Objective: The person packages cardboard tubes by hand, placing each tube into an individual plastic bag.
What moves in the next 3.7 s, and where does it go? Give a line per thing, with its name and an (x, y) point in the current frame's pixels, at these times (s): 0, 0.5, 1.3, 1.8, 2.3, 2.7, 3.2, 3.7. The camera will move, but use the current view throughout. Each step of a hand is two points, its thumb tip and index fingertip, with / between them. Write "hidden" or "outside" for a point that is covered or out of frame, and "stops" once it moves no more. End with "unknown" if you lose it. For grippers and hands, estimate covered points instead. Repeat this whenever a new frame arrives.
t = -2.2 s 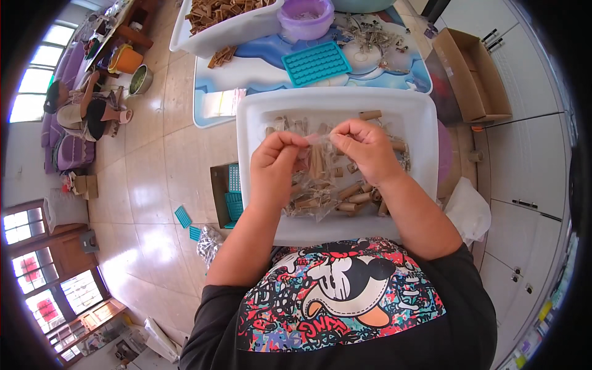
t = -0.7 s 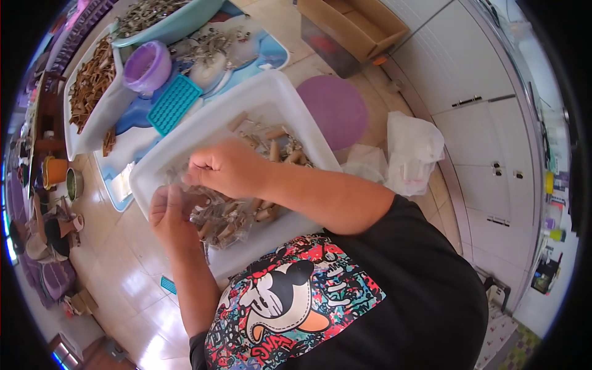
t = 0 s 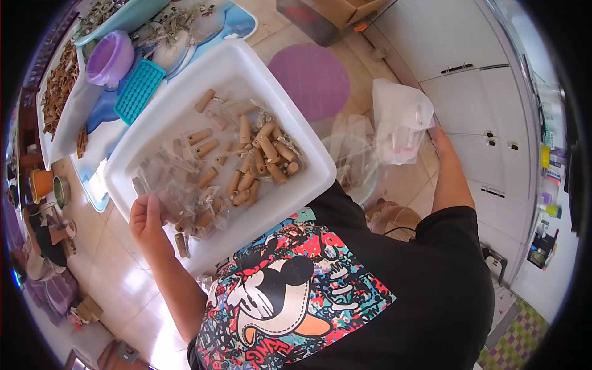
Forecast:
stack of clear plastic bags: (98, 185) (98, 185) (98, 185) (98, 185) (98, 185) (98, 185) (108, 175) (102, 171)
cardboard tube in clear bag: (166, 205) (178, 213) hidden hidden hidden hidden hidden hidden
brown cardboard tube: hidden hidden hidden (164, 162) (178, 164) (177, 162) (175, 144) (172, 143)
silver metal clip: hidden hidden hidden (182, 138) (184, 115) (183, 133) (183, 155) (179, 156)
left hand: (152, 195)/(157, 194) (162, 214)/(162, 204) (212, 169)/(205, 158) (149, 168)/(157, 162) (167, 173)/(171, 170) (165, 171)/(170, 164) (101, 183)/(97, 193) (100, 181)/(99, 182)
right hand: (442, 122)/(435, 130) (429, 131)/(440, 127) (160, 110)/(153, 98) (178, 126)/(180, 135) (185, 117)/(185, 110) (189, 163)/(179, 149) (181, 145)/(177, 132) (178, 142)/(175, 130)

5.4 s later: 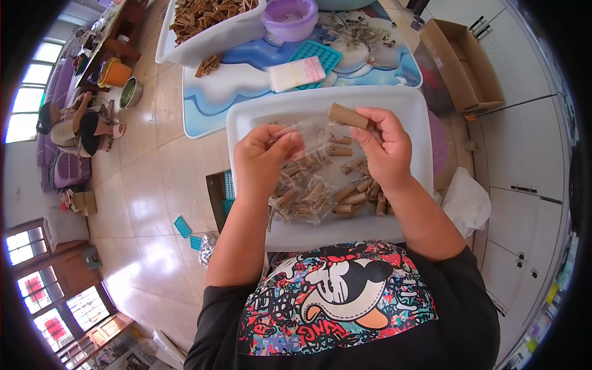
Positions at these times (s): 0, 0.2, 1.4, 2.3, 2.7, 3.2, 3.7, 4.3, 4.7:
brown cardboard tube: (348, 117) (339, 127) (325, 161) (306, 158) (297, 158) (295, 152) (297, 154) stops
small clear plastic bag: (310, 134) (312, 144) (318, 169) (315, 151) (313, 149) (312, 146) (318, 146) (316, 146) (316, 151)
left hand: (292, 134)/(291, 132) (299, 138)/(297, 134) (326, 162)/(326, 145) (316, 152)/(312, 130) (310, 158)/(306, 131) (308, 154)/(294, 120) (304, 145)/(295, 115) (309, 145)/(295, 115) (308, 146)/(301, 124)
right hand: (352, 131)/(356, 113) (347, 139)/(348, 120) (336, 161)/(327, 146) (337, 153)/(336, 139) (346, 141)/(344, 133) (348, 142)/(352, 137) (344, 154)/(344, 150) (344, 150)/(346, 145) (356, 142)/(358, 140)

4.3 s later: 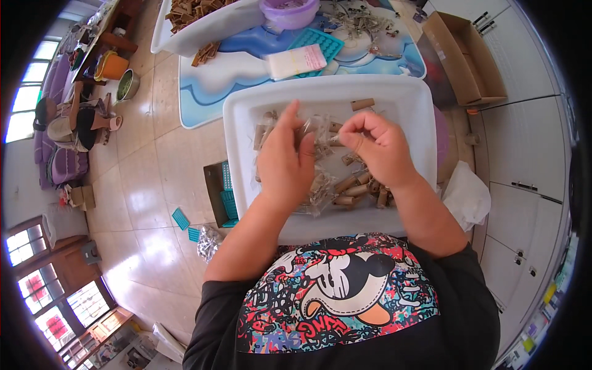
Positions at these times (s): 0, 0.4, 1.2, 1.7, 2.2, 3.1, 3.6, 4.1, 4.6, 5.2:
brown cardboard tube: (297, 145) (298, 147) (307, 158) (317, 153) (320, 151) (330, 161) (322, 155) (319, 158) (317, 160) hidden
small clear plastic bag: (315, 135) (315, 140) (312, 153) (318, 151) (320, 149) (331, 158) (322, 151) (319, 153) (318, 156) hidden
left hand: (308, 134)/(294, 103) (307, 135)/(300, 113) (314, 135)/(308, 115) (317, 134)/(319, 131) (316, 129)/(317, 131) (318, 142)/(324, 139) (306, 136)/(307, 131) (300, 143)/(309, 142) (304, 141)/(306, 140) (281, 63)/(261, 59)
right hand: (345, 139)/(346, 134) (357, 131)/(359, 129) (326, 147)/(326, 142) (334, 145)/(332, 139) (338, 139)/(332, 132) (351, 107)/(350, 108) (339, 128)/(334, 125) (340, 123)/(331, 129) (329, 135)/(328, 140) (348, 113)/(343, 120)

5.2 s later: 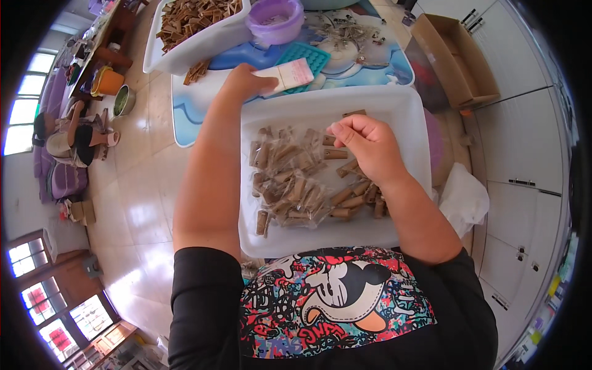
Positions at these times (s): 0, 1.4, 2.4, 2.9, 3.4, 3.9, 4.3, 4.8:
stack of clear plastic bags: (283, 77) (205, 106) stops
brown cardboard tube: hidden (314, 135) (320, 153) (315, 137) (298, 149) (304, 139) (321, 127) (304, 154)
small clear plastic bag: hidden hidden hidden hidden hidden (168, 139) (279, 150) (291, 153)
silver metal clip: hidden hidden (316, 169) (310, 150) (295, 161) (300, 151) (322, 140) (311, 163)
left hand: (270, 78)/(252, 75) (316, 134)/(320, 125) (314, 149)/(319, 146) (199, 105)/(182, 117) (192, 113)/(188, 122) (172, 129)/(168, 125) (260, 151)/(259, 153) (284, 162)/(282, 153)
right hand: (335, 127)/(332, 134) (339, 140)/(345, 132) (329, 157)/(327, 146) (326, 142)/(324, 130) (311, 154)/(307, 142) (317, 150)/(314, 136) (336, 140)/(337, 124) (327, 158)/(319, 143)

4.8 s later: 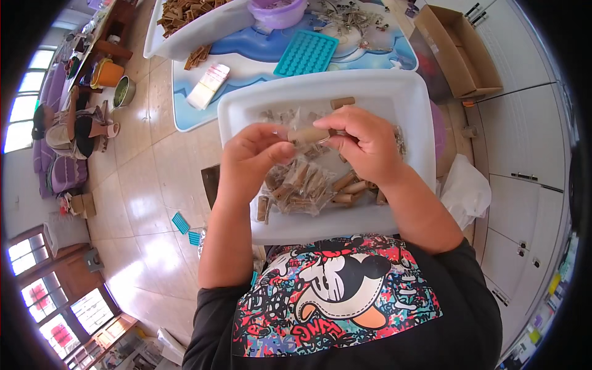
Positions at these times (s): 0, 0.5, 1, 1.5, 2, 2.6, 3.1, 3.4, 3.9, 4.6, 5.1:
brown cardboard tube: (308, 135) (310, 149) (298, 153) (300, 159) (309, 161) (302, 155) (309, 161) (305, 166) hidden hidden hidden
small clear plastic bag: (294, 134) (298, 151) (296, 147) (301, 155) (309, 155) (303, 147) (308, 157) (305, 162) hidden hidden hidden
brown cardboard tube: hidden hidden hidden hidden hidden hidden hidden hidden (336, 139) (324, 133) (305, 136)
left hand: (286, 144)/(285, 134) (301, 155)/(305, 139) (294, 140)/(300, 127) (300, 138)/(309, 136) (302, 141)/(311, 136) (288, 137)/(296, 130) (285, 144)/(292, 141) (281, 155)/(289, 154) (310, 132)/(323, 121) (317, 143)/(317, 127) (303, 146)/(300, 129)
right hand: (331, 139)/(324, 123) (326, 148)/(316, 134) (321, 139)/(317, 129) (317, 155)/(316, 142) (316, 138)/(317, 127) (338, 112)/(333, 114) (325, 129)/(321, 131) (315, 136)/(312, 140) (377, 79)/(368, 85) (367, 86)/(360, 94) (343, 111)/(338, 123)

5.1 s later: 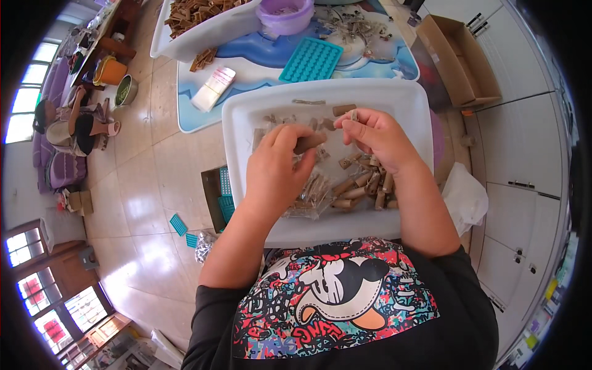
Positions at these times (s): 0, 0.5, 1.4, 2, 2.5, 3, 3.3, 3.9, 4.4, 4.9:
brown cardboard tube: (310, 142) (295, 138) (317, 144) (336, 111) (333, 114) (318, 138) (309, 143) (318, 138) (315, 144) (315, 145)
silver metal clip: (353, 117) (349, 116) (324, 155) (345, 125) (344, 131) (326, 150) (317, 135) (324, 125) (328, 122) (312, 136)
small clear plastic bag: hidden hidden hidden hidden (192, 125) (296, 125) (295, 129) (301, 122) (301, 126) (306, 126)
left hand: (307, 151)/(305, 134) (297, 146)/(292, 130) (312, 154)/(307, 135) (203, 97)/(188, 107) (187, 111)/(186, 103) (301, 156)/(303, 125) (299, 151)/(296, 134) (309, 149)/(302, 136) (311, 155)/(304, 139) (303, 152)/(299, 141)
right hand: (347, 118)/(341, 130) (350, 120)/(336, 119) (328, 154)/(327, 138) (355, 112)/(336, 119) (351, 116)/(334, 126) (332, 128)/(324, 144) (336, 133)/(322, 133) (322, 139)/(323, 126) (347, 118)/(344, 114) (333, 130)/(327, 131)

